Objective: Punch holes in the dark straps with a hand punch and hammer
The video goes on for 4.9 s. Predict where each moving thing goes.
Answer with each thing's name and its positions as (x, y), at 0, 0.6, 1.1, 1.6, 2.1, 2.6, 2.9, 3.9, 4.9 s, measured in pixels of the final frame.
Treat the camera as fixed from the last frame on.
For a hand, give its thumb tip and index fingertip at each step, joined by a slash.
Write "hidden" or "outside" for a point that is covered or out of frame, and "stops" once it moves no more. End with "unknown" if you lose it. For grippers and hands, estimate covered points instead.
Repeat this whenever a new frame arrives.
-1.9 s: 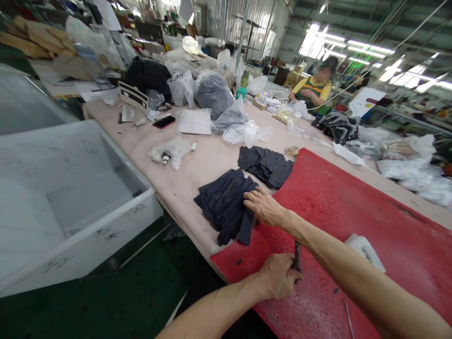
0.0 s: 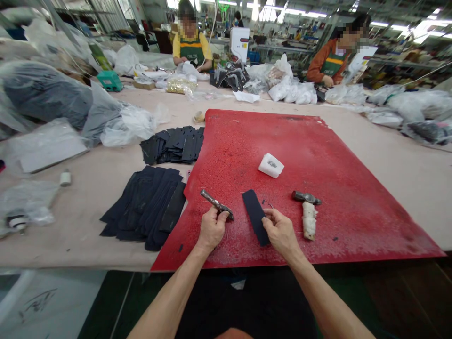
metal hand punch: (217, 204) (206, 204) (215, 205) (225, 198) (232, 193) (234, 195) (238, 197) (246, 195) (248, 196)
hammer with cloth-wrapped handle: (309, 212) (309, 212) (309, 212) (309, 212) (309, 212) (309, 212) (309, 212) (308, 211) (316, 175)
dark fabric strap: (256, 218) (253, 225) (250, 227) (241, 230) stops
left hand: (225, 212)/(227, 213) (218, 208)/(221, 208) (225, 212)/(228, 212) (235, 205)/(238, 204) (240, 201)/(242, 200) (244, 202)/(246, 201) stops
right hand: (263, 219)/(260, 214) (270, 219)/(261, 222) (264, 213)/(252, 200) (242, 239)/(246, 218) stops

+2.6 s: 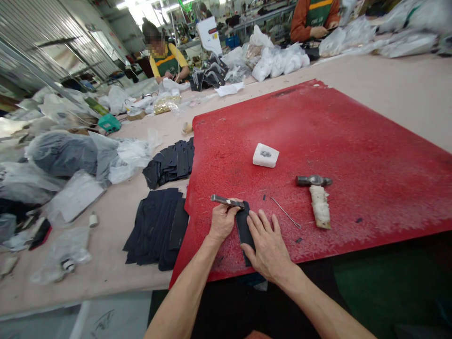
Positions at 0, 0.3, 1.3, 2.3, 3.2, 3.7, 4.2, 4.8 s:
metal hand punch: (227, 202) (232, 202) (242, 197) (243, 197) (243, 197) (242, 198) (240, 198) (220, 200)
hammer with cloth-wrapped handle: (319, 197) (319, 197) (317, 195) (287, 167) hidden (293, 188) (319, 197) (319, 197)

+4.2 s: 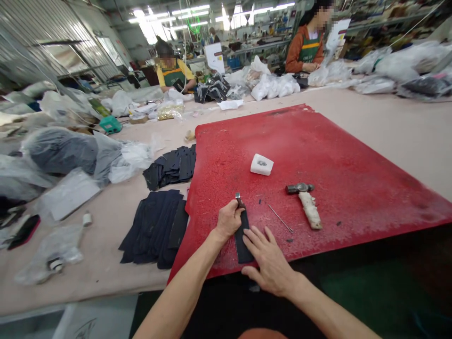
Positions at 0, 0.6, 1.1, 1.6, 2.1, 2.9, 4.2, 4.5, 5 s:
metal hand punch: (239, 201) (222, 201) (230, 205) (233, 209) (233, 209) (236, 211) stops
dark fabric strap: (243, 236) (244, 228) (243, 205) (241, 204) stops
left hand: (240, 209)/(243, 208) (230, 207)/(233, 207) (237, 213)/(241, 211) (241, 216)/(245, 213) stops
right hand: (250, 263)/(245, 234) (249, 262)/(243, 233) (253, 226)/(247, 210) (252, 224)/(248, 209) (253, 223)/(249, 209) (252, 223)/(248, 209) (253, 224)/(250, 210) stops

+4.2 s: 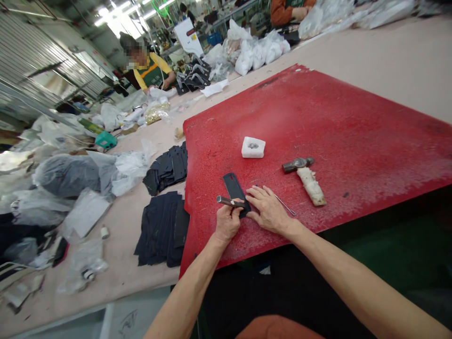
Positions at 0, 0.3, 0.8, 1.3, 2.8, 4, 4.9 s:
metal hand punch: (230, 202) (229, 203) (230, 204) (229, 203) (233, 202) (241, 201) (232, 204)
hammer with cloth-wrapped handle: (307, 179) (307, 179) (307, 179) (307, 179) (307, 178) (243, 177) (302, 172)
right hand: (249, 213)/(244, 199) (251, 211)/(244, 202) (250, 210)/(245, 203) (250, 210)/(245, 202) (306, 188)/(313, 175) (257, 209)/(233, 172) (302, 179)/(304, 167)

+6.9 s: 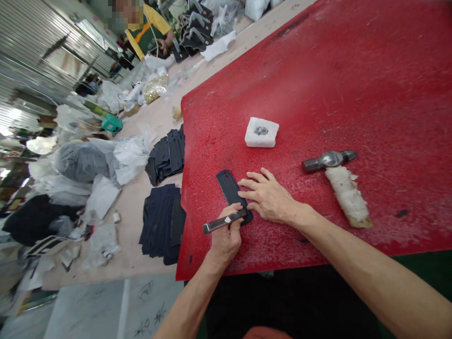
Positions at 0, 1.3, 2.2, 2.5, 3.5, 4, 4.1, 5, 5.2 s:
metal hand punch: (225, 221) (217, 222) (205, 231) (204, 235) (173, 241) (201, 222) (208, 220) (216, 215) (216, 213)
dark fabric strap: (234, 196) (234, 197) (234, 198) (233, 200) (229, 209) (254, 239) (253, 241) (252, 237) (252, 237)
left hand: (238, 217)/(242, 211) (233, 219)/(235, 213) (218, 231)/(223, 226) (215, 237)/(220, 232) (185, 241)/(192, 231) (213, 225)/(218, 220) (221, 223)/(226, 218) (230, 216)/(234, 213) (231, 215)/(235, 212)
right hand: (248, 204)/(239, 197) (247, 205)/(239, 198) (242, 202)/(227, 203) (237, 200)/(222, 200) (240, 207)/(232, 201) (263, 238)/(262, 220) (257, 245)/(255, 224) (248, 258)/(243, 224) (248, 258)/(244, 224)

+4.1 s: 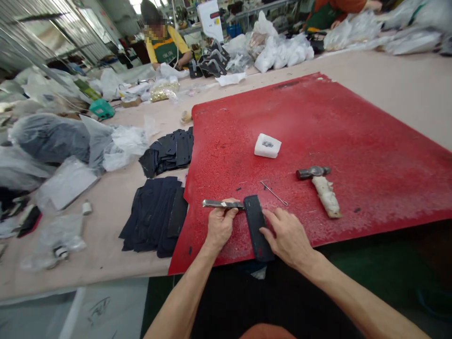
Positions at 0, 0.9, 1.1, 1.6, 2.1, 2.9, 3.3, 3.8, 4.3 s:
metal hand punch: (223, 204) (231, 201) (231, 200) (235, 199) (227, 196) (218, 195) stops
left hand: (236, 207)/(239, 204) (243, 203)/(246, 201) (243, 202)/(246, 201) (244, 201)/(248, 200) (239, 200)/(243, 198) (230, 198)/(235, 197) stops
right hand: (263, 229)/(262, 213) (255, 241)/(252, 212) (255, 241)/(253, 212) (254, 241)/(252, 211) (254, 241)/(252, 213) (251, 233)/(259, 209) (258, 223)/(261, 217) (266, 236)/(245, 222) (263, 241)/(246, 223)

